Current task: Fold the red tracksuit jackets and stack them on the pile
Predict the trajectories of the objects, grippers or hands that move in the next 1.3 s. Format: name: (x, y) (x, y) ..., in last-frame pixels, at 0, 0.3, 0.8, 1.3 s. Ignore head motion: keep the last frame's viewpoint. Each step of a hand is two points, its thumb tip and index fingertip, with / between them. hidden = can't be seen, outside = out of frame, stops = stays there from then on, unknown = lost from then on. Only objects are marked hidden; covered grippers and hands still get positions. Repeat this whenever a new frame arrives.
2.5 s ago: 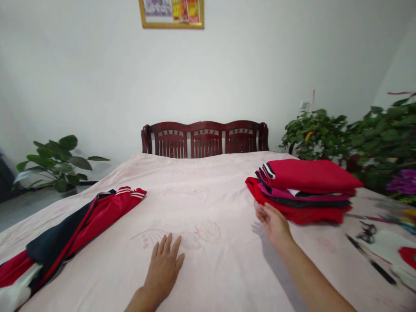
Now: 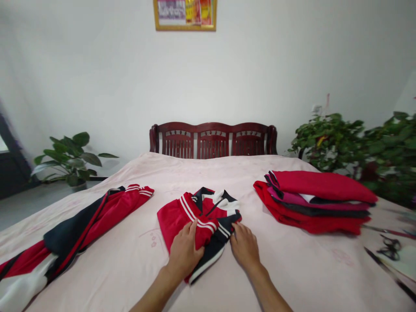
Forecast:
red, navy and white tracksuit jacket: (198, 225) (190, 225) (185, 230) (185, 227)
left hand: (198, 246)/(198, 223) (153, 230)/(152, 225) unknown

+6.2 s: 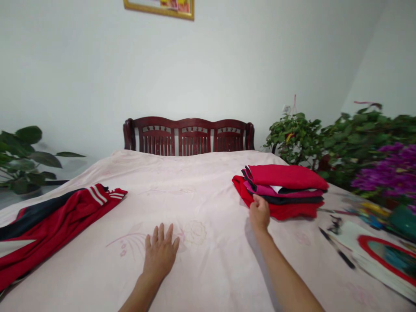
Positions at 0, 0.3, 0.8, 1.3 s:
red tracksuit jacket: (287, 177) (287, 177) (287, 178) (202, 247)
left hand: (175, 240)/(171, 225) (176, 239)/(172, 225) (174, 238)/(172, 225) (166, 233)/(168, 223)
right hand: (253, 202)/(252, 195) (272, 185)/(271, 175) (275, 179)/(277, 177) (187, 235)/(193, 232)

